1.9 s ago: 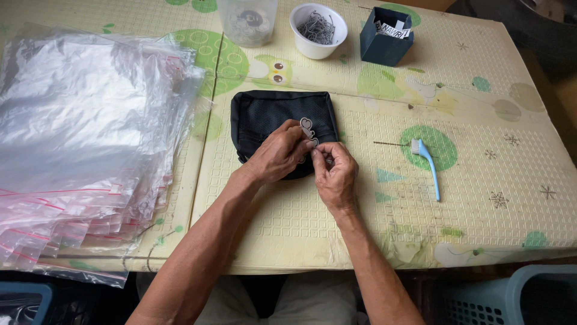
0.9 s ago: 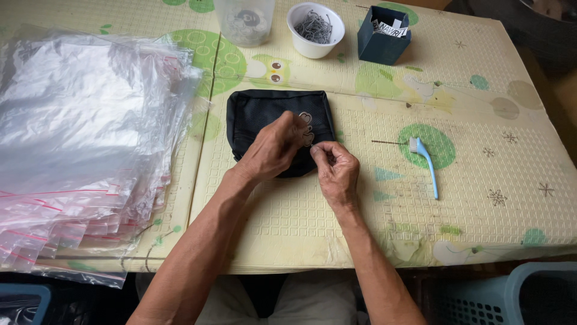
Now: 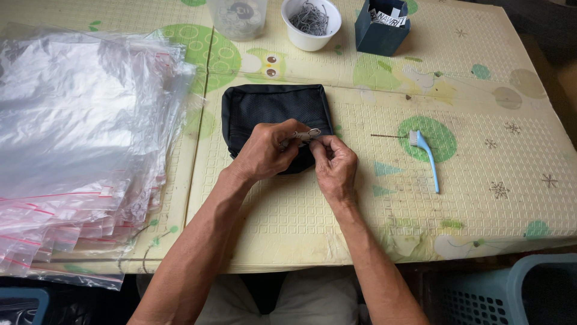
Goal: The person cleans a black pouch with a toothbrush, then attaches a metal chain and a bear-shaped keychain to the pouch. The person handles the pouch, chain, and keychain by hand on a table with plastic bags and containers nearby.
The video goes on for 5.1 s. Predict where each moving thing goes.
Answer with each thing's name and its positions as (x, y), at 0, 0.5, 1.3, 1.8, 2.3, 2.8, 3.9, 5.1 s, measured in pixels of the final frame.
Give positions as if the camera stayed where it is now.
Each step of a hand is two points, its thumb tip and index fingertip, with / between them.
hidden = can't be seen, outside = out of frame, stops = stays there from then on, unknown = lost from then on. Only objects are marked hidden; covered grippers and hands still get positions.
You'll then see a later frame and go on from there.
bear-shaped keychain tag: (306, 134) (301, 140) (299, 150) (303, 148) (306, 156) hidden (310, 153) (309, 154)
left hand: (297, 143)/(307, 136) (296, 149)/(307, 142) (297, 135)/(296, 143) (301, 145)/(304, 120) (304, 145)/(302, 139) (313, 152)/(307, 145) (310, 156)/(307, 154) (310, 152)/(306, 150)

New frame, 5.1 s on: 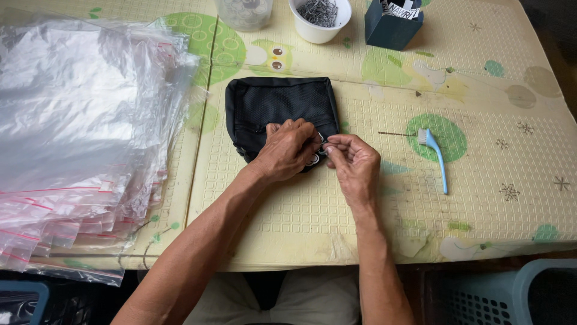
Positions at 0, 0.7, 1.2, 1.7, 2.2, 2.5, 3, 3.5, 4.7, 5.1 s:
right hand: (327, 148)/(329, 138) (328, 155)/(328, 146) (326, 154)/(322, 147) (323, 154)/(321, 148) (327, 151)/(328, 151) (329, 151)/(328, 152) (329, 148)/(327, 148) (330, 144)/(327, 147) (334, 140)/(333, 146) (337, 135)/(333, 144)

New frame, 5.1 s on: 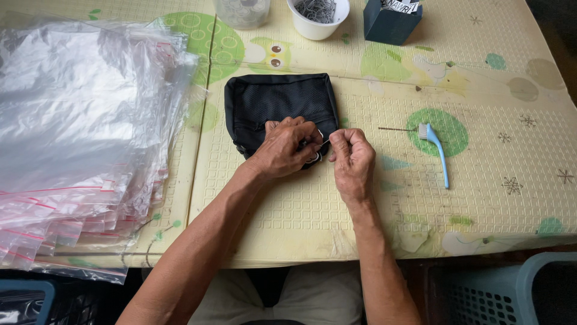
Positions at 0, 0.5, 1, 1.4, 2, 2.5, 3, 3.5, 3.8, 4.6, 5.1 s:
bear-shaped keychain tag: (316, 146) (315, 146) (314, 146) (316, 148) (318, 148) (314, 156) (312, 152) (313, 156) stops
right hand: (336, 132)/(332, 140) (335, 150)/(333, 142) (325, 152)/(325, 151) (331, 145)/(331, 146) (333, 142)/(334, 145) (330, 138)/(330, 142) (339, 137)/(338, 140) (325, 148)/(332, 138) (329, 145)/(329, 144) (326, 142)/(323, 143) (328, 141)/(324, 143)

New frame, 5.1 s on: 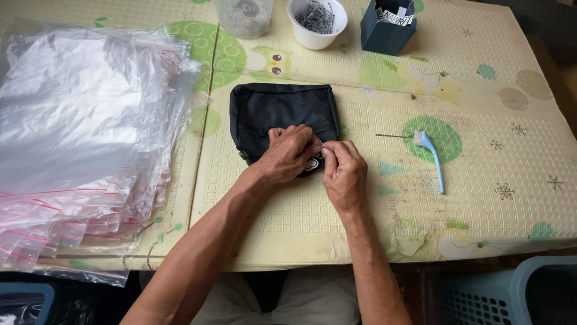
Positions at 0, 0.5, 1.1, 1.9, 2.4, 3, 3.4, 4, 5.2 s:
black fabric pouch: (284, 125) (285, 126) (284, 124) (282, 124) (287, 125) (289, 135) (287, 136) (291, 136) (278, 127)
bear-shaped keychain tag: (311, 161) (313, 161) (318, 156) (310, 149) (296, 151) stops
white NAVIRI label: (397, 18) (397, 18) (397, 18) (397, 18) (397, 18) (397, 18) (397, 18) (386, 15) (303, 81)
left hand: (324, 148)/(314, 148) (323, 150)/(314, 148) (322, 155)/(317, 149) (304, 140)/(301, 139) (272, 112)/(258, 101) (258, 125)/(252, 106) (259, 102)/(248, 107) (264, 102)/(252, 106) (297, 102)/(283, 91)
right hand: (327, 146)/(324, 148) (330, 146)/(325, 151) (330, 145)/(324, 151) (322, 152)/(320, 154) (323, 148)/(328, 128) (328, 154)/(332, 146) (412, 39)/(409, 38) (392, 21)/(403, 15) (303, 86)/(311, 82)

